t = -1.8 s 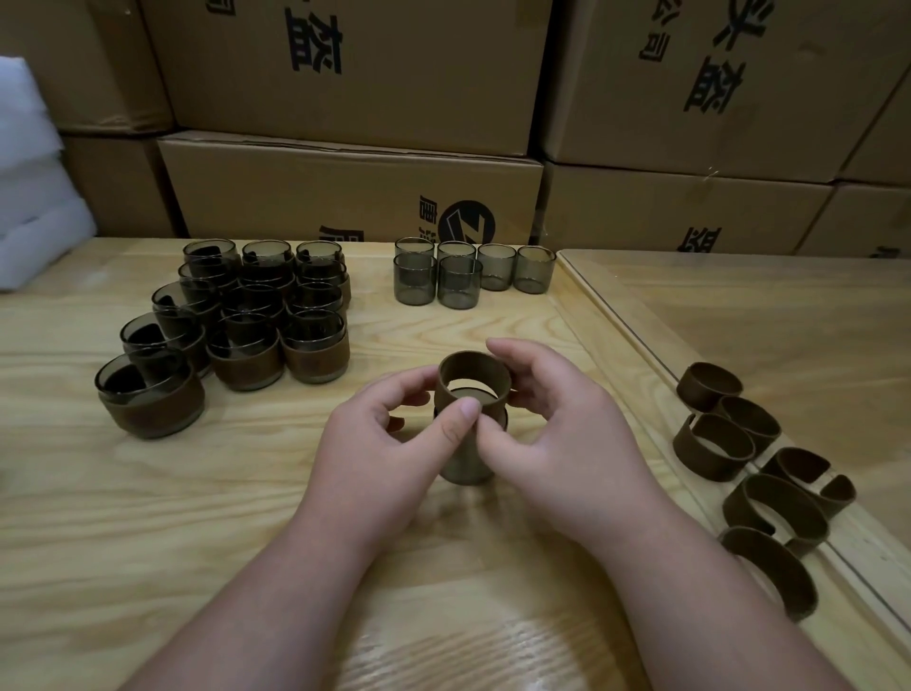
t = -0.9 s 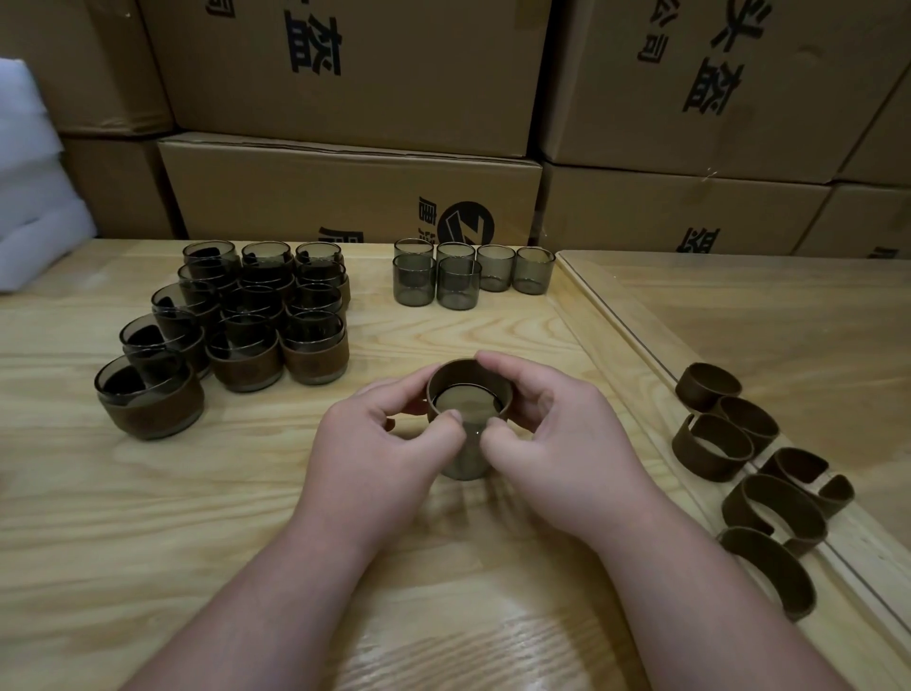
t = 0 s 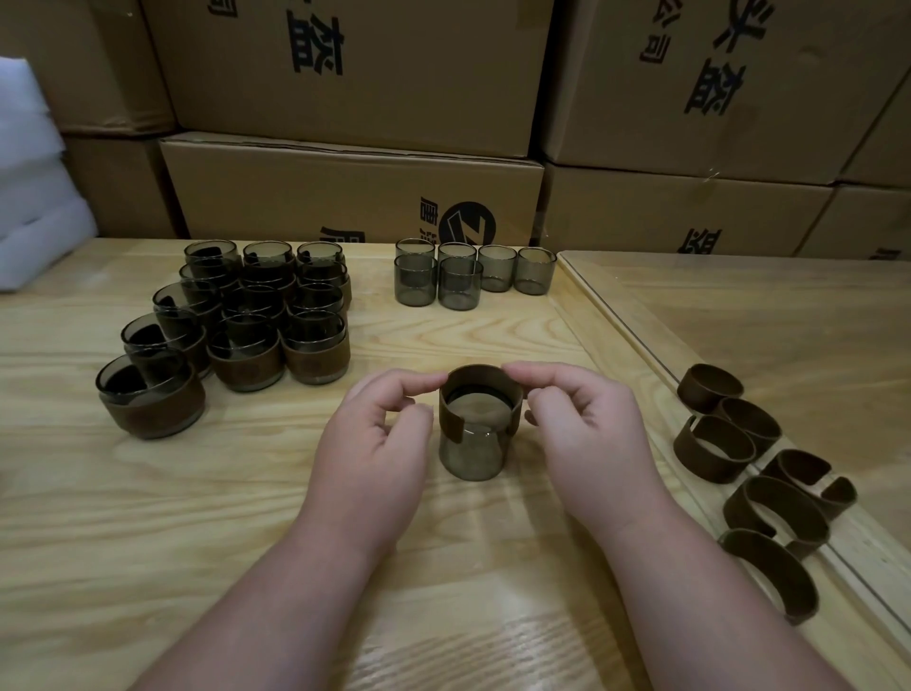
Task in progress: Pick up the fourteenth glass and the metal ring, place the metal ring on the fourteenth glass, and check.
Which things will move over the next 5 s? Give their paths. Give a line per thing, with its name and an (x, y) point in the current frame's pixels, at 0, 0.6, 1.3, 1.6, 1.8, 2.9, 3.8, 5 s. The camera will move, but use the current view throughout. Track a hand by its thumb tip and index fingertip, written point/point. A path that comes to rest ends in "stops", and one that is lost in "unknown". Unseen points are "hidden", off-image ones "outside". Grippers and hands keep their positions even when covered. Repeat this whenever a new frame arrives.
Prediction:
smoky grey glass: (475, 435) (475, 435) (475, 435) (475, 435) (475, 435) (476, 440) (470, 374) (238, 394)
brown split metal ring: (480, 403) (474, 408) (472, 417) (469, 419) (478, 421) (477, 437) (477, 373) (245, 407)
left hand: (422, 399)/(456, 379) (410, 421)/(452, 389) (407, 428)/(443, 389) (422, 410)/(443, 387) (437, 403)/(452, 392) (432, 426)/(483, 404) (423, 406)/(443, 384) unknown
right hand: (539, 394)/(500, 365) (534, 394)/(490, 379) (525, 402)/(484, 395) (510, 395)/(495, 386) (521, 395)/(502, 395) (502, 417)/(483, 419) (447, 419)/(480, 373) (261, 408)/(232, 392)

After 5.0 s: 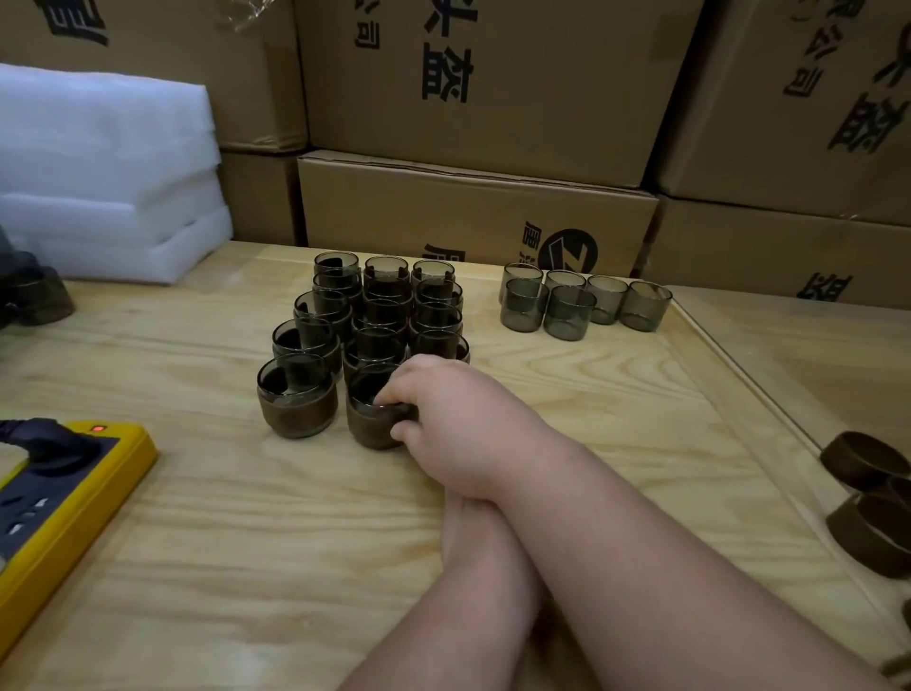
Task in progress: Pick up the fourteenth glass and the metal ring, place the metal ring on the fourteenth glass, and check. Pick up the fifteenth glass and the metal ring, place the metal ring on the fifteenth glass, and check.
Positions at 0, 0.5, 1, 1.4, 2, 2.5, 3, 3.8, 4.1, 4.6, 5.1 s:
smoky grey glass: (568, 313) (568, 313) (568, 313) (568, 313) (576, 324) (616, 391) (643, 449) (615, 465) stops
brown split metal ring: (870, 531) (870, 531) (870, 531) (870, 531) (870, 531) (870, 531) (870, 531) (903, 543) (830, 498) (687, 465) (691, 442)
right hand: (397, 423)/(369, 403) (407, 407)/(383, 380) (569, 366)/(558, 406) (589, 349)/(580, 337) (582, 348)/(584, 308) (592, 396)/(626, 389) (661, 450)/(674, 454) (732, 433)/(746, 422) (705, 433)/(713, 424) (686, 465)/(684, 419) (683, 442)/(709, 401)

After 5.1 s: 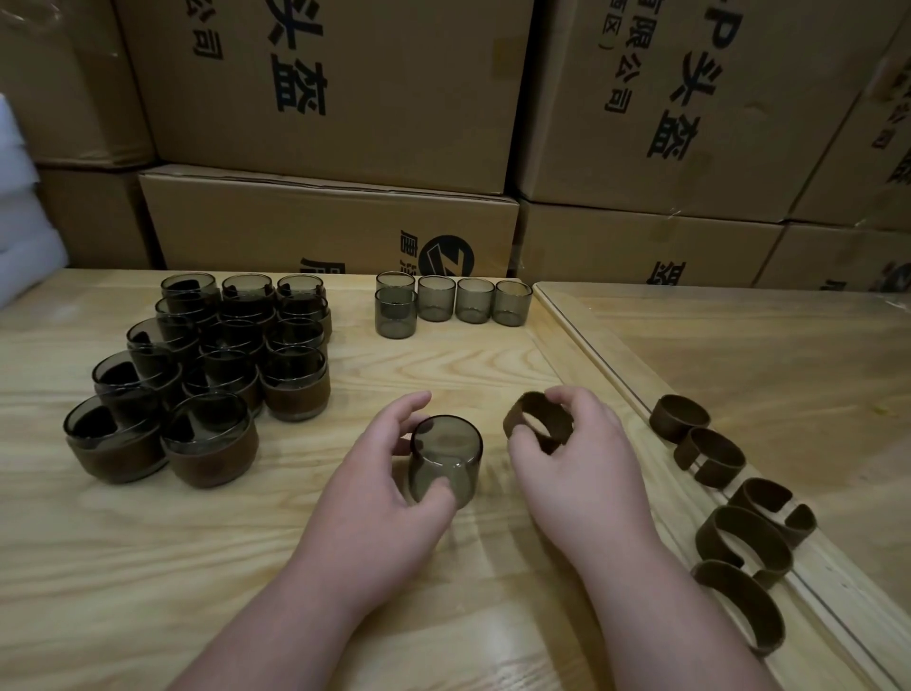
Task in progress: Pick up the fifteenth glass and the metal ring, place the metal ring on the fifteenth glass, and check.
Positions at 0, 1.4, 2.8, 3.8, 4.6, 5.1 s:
brown split metal ring: (539, 423) (449, 413) (460, 433) (450, 440) (446, 452) (444, 456)
left hand: (453, 482)/(441, 399) (450, 453)/(420, 389) (443, 472)/(434, 398) (383, 462)/(427, 421) (385, 470)/(420, 432) (383, 470)/(415, 445)
right hand: (516, 425)/(538, 385) (461, 446)/(468, 384) (490, 466)/(481, 387) (499, 446)/(474, 413) (494, 463)/(468, 428) (487, 464)/(461, 434)

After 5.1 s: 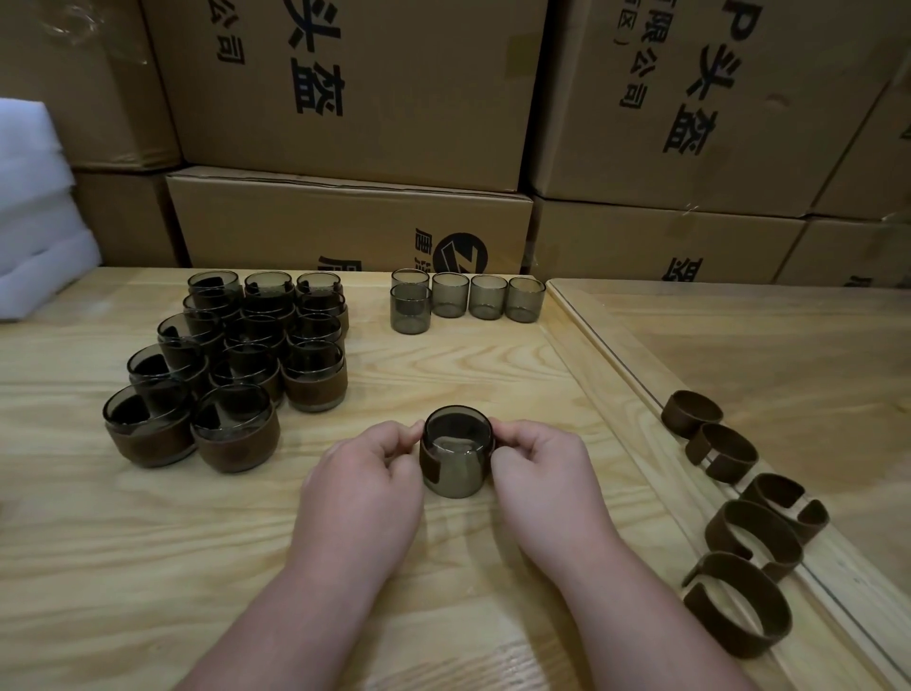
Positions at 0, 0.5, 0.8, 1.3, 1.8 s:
smoky grey glass: (457, 452) (452, 448) (450, 447) (444, 426) (298, 444)
brown split metal ring: (457, 447) (449, 446) (450, 441) (445, 426) (332, 459)
left hand: (398, 459)/(429, 436) (401, 462)/(426, 430) (418, 425)/(437, 457) (419, 458)/(430, 406) (437, 463)/(462, 421)
right hand: (498, 455)/(474, 426) (494, 459)/(466, 427) (473, 419)/(484, 477) (441, 469)/(463, 390) (430, 469)/(417, 403)

